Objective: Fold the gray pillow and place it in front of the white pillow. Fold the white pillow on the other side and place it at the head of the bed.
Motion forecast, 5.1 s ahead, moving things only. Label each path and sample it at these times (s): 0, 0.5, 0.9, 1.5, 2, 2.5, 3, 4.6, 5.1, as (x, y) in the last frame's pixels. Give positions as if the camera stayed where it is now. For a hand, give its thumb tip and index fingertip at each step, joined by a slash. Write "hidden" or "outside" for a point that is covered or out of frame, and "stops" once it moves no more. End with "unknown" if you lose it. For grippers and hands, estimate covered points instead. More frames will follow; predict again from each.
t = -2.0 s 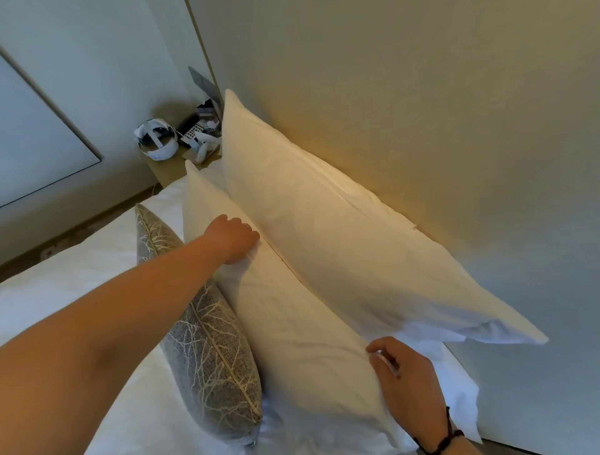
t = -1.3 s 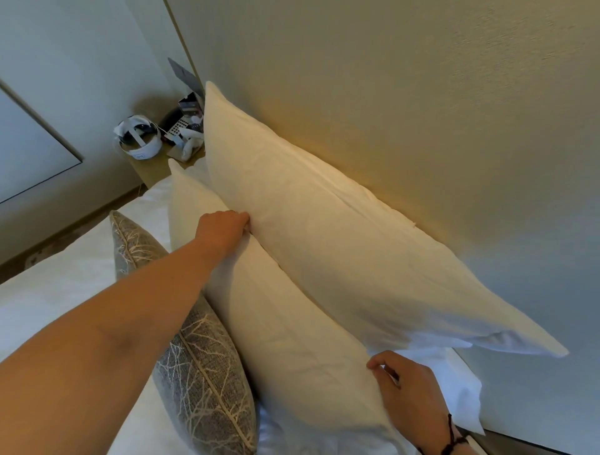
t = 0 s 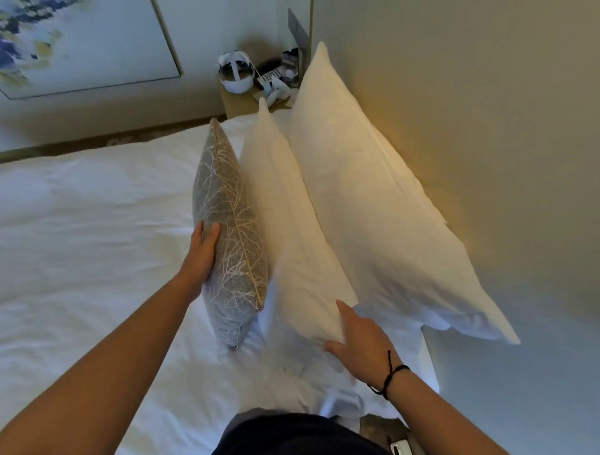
gray branch-patterned pillow: (231, 235) (236, 230) (236, 234) (245, 446) hidden hidden hidden hidden hidden
left hand: (218, 219)/(208, 218) (212, 225)/(215, 231) (215, 254)/(224, 254) outside unknown
right hand: (322, 338)/(340, 295) (332, 341)/(347, 315) (342, 367)/(354, 348) outside unknown

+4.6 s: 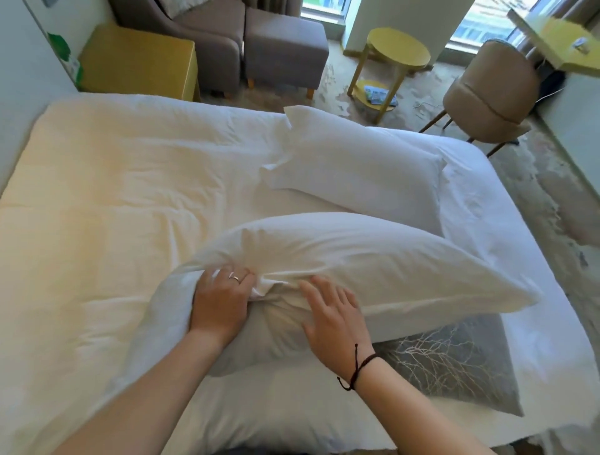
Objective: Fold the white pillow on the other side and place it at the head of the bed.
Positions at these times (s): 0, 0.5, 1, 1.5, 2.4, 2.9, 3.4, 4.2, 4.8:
large white pillow: (314, 277) (317, 276) (276, 236) (106, 270) (171, 288) (166, 287) (86, 258) outside outside
left hand: (237, 292)/(246, 284) (228, 300)/(237, 301) (163, 66)/(118, 33) (14, 263)/outside (128, 349)/(77, 372) (71, 351)/(24, 386) outside outside outside
right hand: (307, 325)/(301, 283) (321, 304)/(317, 305) (225, 103)/(234, 111) (6, 99)/outside (178, 246)/(192, 228) (161, 238)/(174, 239) outside outside outside

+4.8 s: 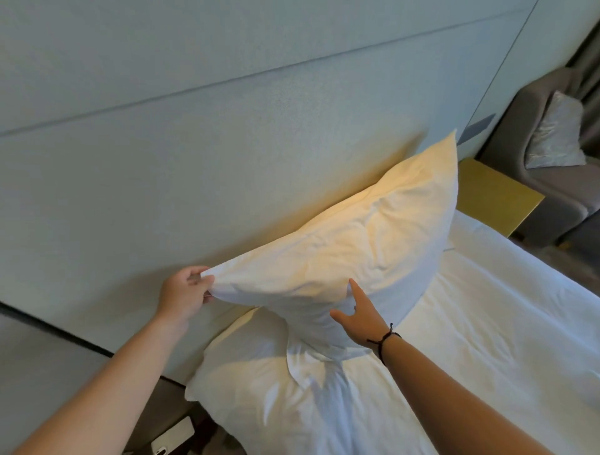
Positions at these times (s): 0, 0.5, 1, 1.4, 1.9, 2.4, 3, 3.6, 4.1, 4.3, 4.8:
large white pillow: (347, 263) (323, 242) stops
left hand: (210, 281)/(210, 273) (321, 323)/(322, 322) outside outside (519, 419)/(507, 389) (510, 416)/(499, 386) outside/(516, 421) (491, 415)/(491, 411) outside/(440, 428) outside (469, 443)/(501, 420)
right hand: (329, 310)/(350, 278) (388, 351)/(415, 323) outside outside outside outside outside outside/(575, 439) outside outside outside

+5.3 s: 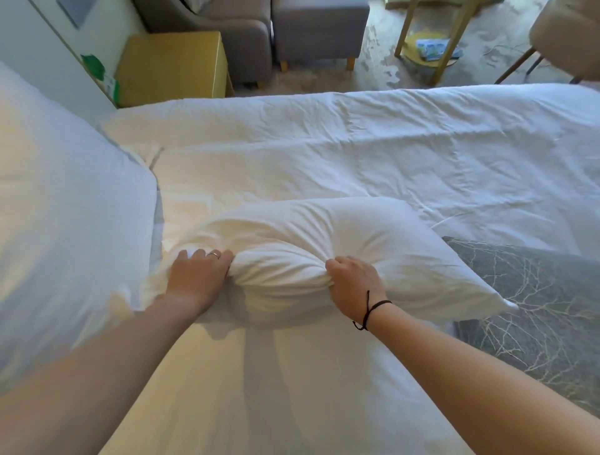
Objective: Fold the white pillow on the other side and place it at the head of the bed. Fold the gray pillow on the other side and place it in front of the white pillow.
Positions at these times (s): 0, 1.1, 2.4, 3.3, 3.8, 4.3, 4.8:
small white pillow: (319, 261) (189, 354) (162, 271) (161, 237) (157, 240) stops
gray branch-patterned pillow: (539, 324) (539, 324) (539, 324) (539, 324) (539, 324) (583, 357) (594, 362)
left hand: (212, 268)/(221, 264) (92, 419)/(78, 450) outside (49, 373)/(22, 358) (324, 381)/(319, 351) (384, 392)/(381, 375) (384, 376)/(379, 368)
right hand: (343, 281)/(337, 280) (151, 353)/(140, 327) (56, 194)/(63, 201) (139, 340)/(158, 293) (424, 362)/(445, 336) (468, 410)/(516, 373) (519, 393)/(508, 364)

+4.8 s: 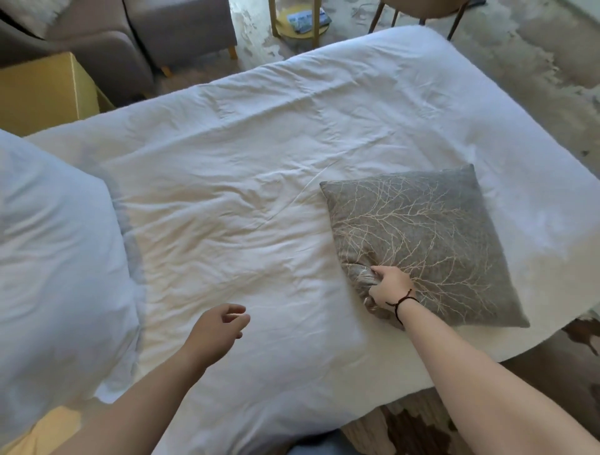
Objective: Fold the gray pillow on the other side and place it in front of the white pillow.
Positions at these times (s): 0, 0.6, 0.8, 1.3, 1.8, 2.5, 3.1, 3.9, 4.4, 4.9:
gray branch-patterned pillow: (422, 246) (123, 321) (133, 347) (69, 342) outside outside outside stops
left hand: (246, 315)/(246, 311) (71, 297)/(93, 282) (78, 408)/(91, 331) outside outside outside outside outside outside outside
right hand: (376, 291)/(371, 272) (86, 336)/(108, 290) (178, 293)/(132, 222) (88, 216)/(81, 220) outside outside outside outside outside outside

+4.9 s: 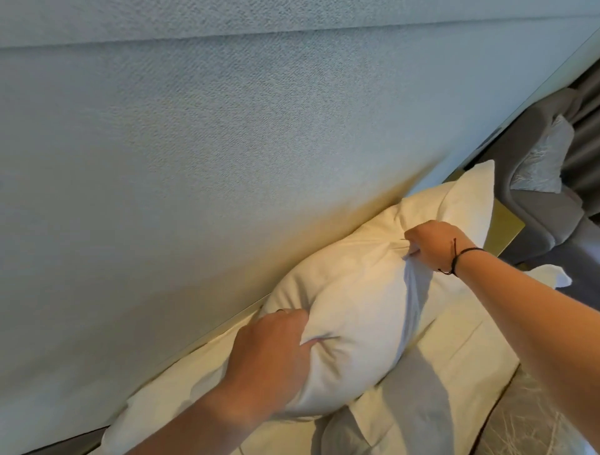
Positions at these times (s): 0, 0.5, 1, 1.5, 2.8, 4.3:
large white pillow: (361, 300) (353, 293) (345, 308) (365, 294) (389, 286) (338, 323)
left hand: (318, 325)/(295, 344) (308, 341)/(264, 334) (247, 295)/(224, 307) (392, 239)/(372, 232) (365, 245)/(367, 248) outside/(370, 454)
right hand: (412, 252)/(422, 252) (403, 248)/(410, 222) (352, 299)/(381, 264) (406, 302)/(435, 295) (379, 299)/(414, 291) outside/(419, 422)

